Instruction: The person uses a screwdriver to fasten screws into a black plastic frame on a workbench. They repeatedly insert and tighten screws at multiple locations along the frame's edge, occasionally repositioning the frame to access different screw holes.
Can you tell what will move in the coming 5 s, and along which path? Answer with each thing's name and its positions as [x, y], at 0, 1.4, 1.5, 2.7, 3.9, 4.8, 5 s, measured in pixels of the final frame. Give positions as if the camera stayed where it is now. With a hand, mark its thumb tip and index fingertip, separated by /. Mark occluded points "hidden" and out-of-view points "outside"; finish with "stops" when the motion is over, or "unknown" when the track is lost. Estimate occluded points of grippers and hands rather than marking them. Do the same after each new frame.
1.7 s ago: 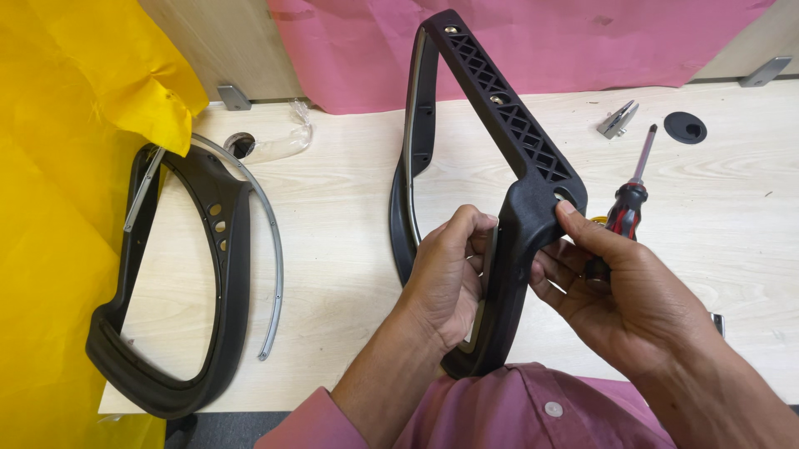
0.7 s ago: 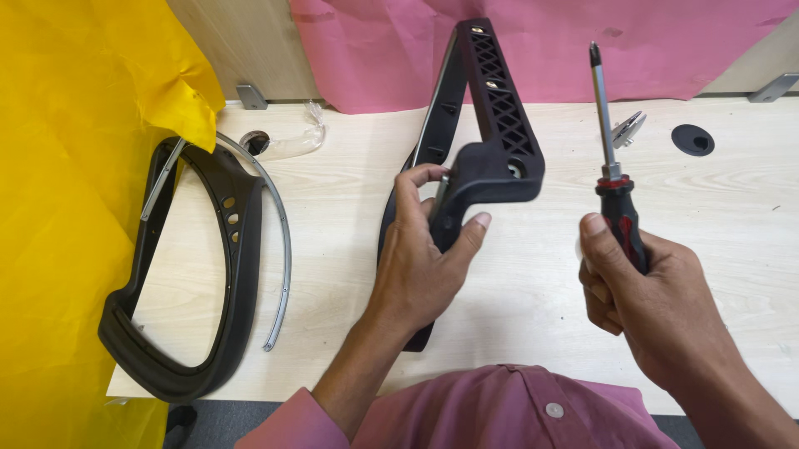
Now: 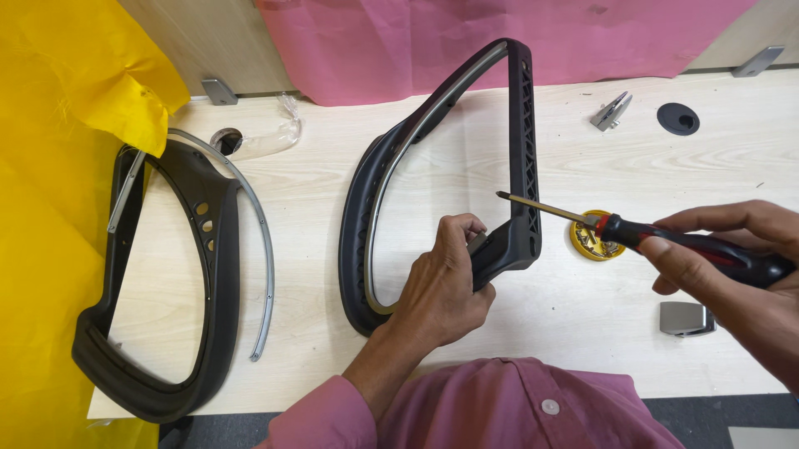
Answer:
black plastic armrest frame with metal trim: [431, 187] [421, 141] [386, 144] [353, 158] [380, 211] [395, 229] [393, 231]
red and black screwdriver: [624, 232] [600, 243] [551, 243] [409, 218] [486, 245] [509, 233] [515, 229]
left hand: [485, 288]/[472, 229] [383, 208]/[369, 169] [344, 195]/[330, 157] [321, 195]/[307, 162] [298, 224]/[302, 219] [317, 249]/[315, 239] [316, 254]/[315, 245]
right hand: [645, 252]/[678, 236] [544, 268]/[566, 281] [509, 279]/[532, 297] [408, 238]/[427, 232] [491, 267]/[502, 258] [500, 252]/[512, 254] [498, 245]/[502, 267]

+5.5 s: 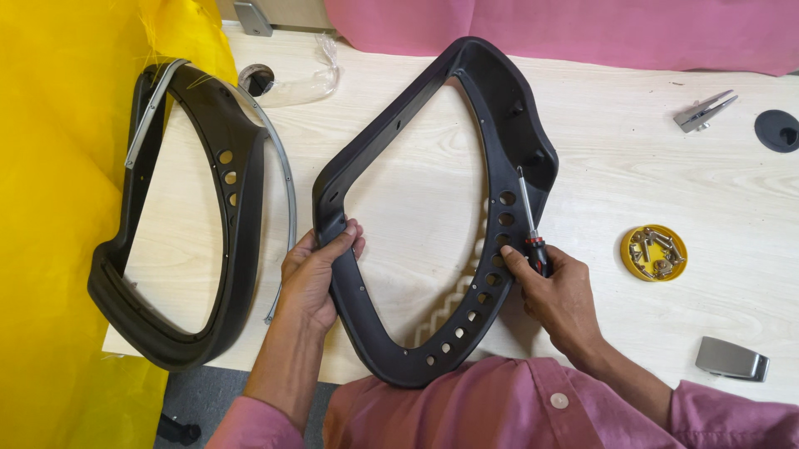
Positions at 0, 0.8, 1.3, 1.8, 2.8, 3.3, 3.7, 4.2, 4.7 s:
black plastic armrest frame with metal trim: [437, 212] [418, 208] [409, 204] [416, 207] [417, 215] [416, 212] [432, 203] [439, 202] [448, 198]
red and black screwdriver: [532, 232] [582, 229] [535, 217] [530, 220] [536, 227] [545, 232] [519, 168] [394, 191] [411, 194]
left hand: [355, 230]/[350, 222] [350, 229]/[340, 230] [337, 227]/[337, 224] [355, 260]/[348, 246] [367, 270]/[355, 266] [361, 259]/[345, 240] [373, 254]/[353, 235] [381, 248]/[361, 230] [385, 244]/[366, 226]
right hand: [506, 253]/[513, 277] [545, 250]/[550, 271] [522, 244]/[534, 240] [528, 247]/[538, 242] [538, 252]/[552, 246] [545, 254]/[561, 249] [486, 213]/[485, 212] [357, 218]/[365, 220] [365, 213]/[384, 217]

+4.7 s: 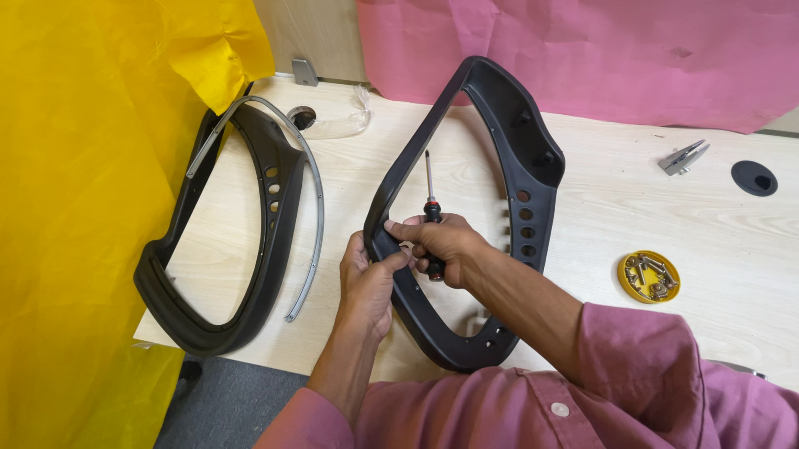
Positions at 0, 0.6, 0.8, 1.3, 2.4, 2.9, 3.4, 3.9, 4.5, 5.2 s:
black plastic armrest frame with metal trim: [466, 213] [476, 219] [470, 222] [464, 228] [479, 213] [488, 210] [483, 215] [487, 215] [499, 208] [518, 200]
red and black screwdriver: [432, 210] [449, 215] [470, 215] [462, 230] [467, 193] [493, 181] [497, 157] [504, 154] [529, 118] [579, 100]
left hand: [407, 252]/[391, 235] [414, 234]/[404, 232] [397, 219]/[401, 234] [402, 240]/[401, 250] [424, 210]/[413, 215] [431, 185]/[421, 187] [428, 169]/[415, 170] [433, 166]/[422, 170] [455, 148]/[439, 152] [481, 134]/[464, 131]
right hand: [391, 224]/[407, 229] [417, 210]/[429, 229] [456, 238]/[461, 228] [481, 237]/[478, 220] [473, 180]/[500, 186] [503, 177]/[530, 175] [515, 155]/[543, 150] [520, 151]/[554, 146] [559, 113]/[595, 101] [615, 121]/[644, 85]

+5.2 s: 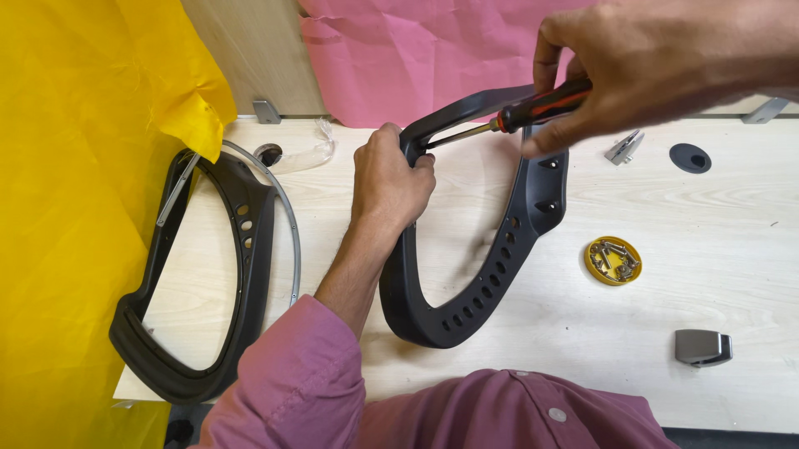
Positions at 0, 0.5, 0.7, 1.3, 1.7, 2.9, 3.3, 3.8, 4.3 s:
black plastic armrest frame with metal trim: [472, 215] [476, 215] [477, 216] [482, 217] [486, 217] [451, 287] [443, 285] stops
red and black screwdriver: [506, 120] [524, 131] [516, 111] [529, 134] [535, 134] [506, 248] [456, 290] [452, 267] [420, 207]
left hand: [429, 159]/[413, 157] [437, 157]/[419, 154] [440, 155]/[420, 153] [448, 158]/[431, 151] [452, 158]/[433, 149] [394, 238]/[383, 200] [389, 238]/[386, 219] [390, 239]/[383, 223] [387, 243]/[371, 225]
right hand: [538, 135]/[558, 101] [545, 143]/[569, 104] [565, 136]/[564, 94] [560, 123]/[574, 115] [569, 154]/[568, 123] [509, 273]/[527, 273] [462, 307]/[472, 294] [458, 282]/[468, 277] [426, 216]/[433, 206]

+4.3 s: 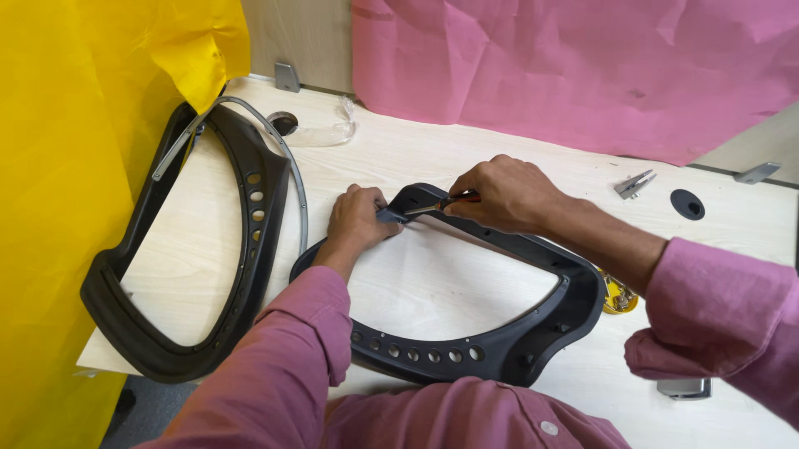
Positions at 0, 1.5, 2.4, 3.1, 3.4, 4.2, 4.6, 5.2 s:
black plastic armrest frame with metal trim: [452, 289] [439, 272] [438, 272] [454, 281] [446, 281] stops
red and black screwdriver: [447, 202] [411, 171] [395, 171] [401, 175] [405, 179] [409, 192] [412, 193] [412, 174]
left hand: [399, 233]/[384, 212] [387, 221]/[386, 199] [386, 221]/[386, 204] [388, 231]/[385, 209] [386, 223]/[394, 212] [391, 225]/[387, 222] stops
right hand: [454, 214]/[459, 203] [419, 167]/[425, 162] [398, 176]/[415, 161] [405, 185]/[413, 170] [413, 189]/[419, 166] [414, 195]/[435, 172] [408, 180]/[442, 187] [431, 175]/[442, 159]

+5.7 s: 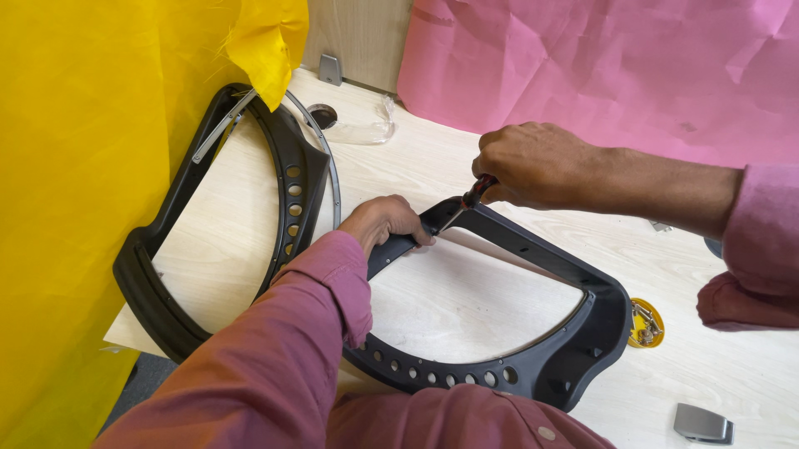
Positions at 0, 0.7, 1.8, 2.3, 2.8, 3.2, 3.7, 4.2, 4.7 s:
red and black screwdriver: [468, 200] [465, 197] [466, 201] [471, 210] [466, 210] [462, 200] [455, 200] [464, 206] [478, 213]
left hand: [433, 244]/[422, 241] [433, 243]/[421, 241] [429, 246]/[422, 242] [430, 248]/[420, 243] [433, 261]/[415, 230] [432, 252]/[423, 239] stops
right hand: [488, 207]/[499, 190] [486, 203]/[491, 184] [477, 170]/[515, 183] [469, 181]/[522, 201] [460, 193]/[487, 190] [482, 199]/[485, 183] [467, 211]/[479, 184] [489, 211]/[492, 184] [489, 213]/[508, 199]

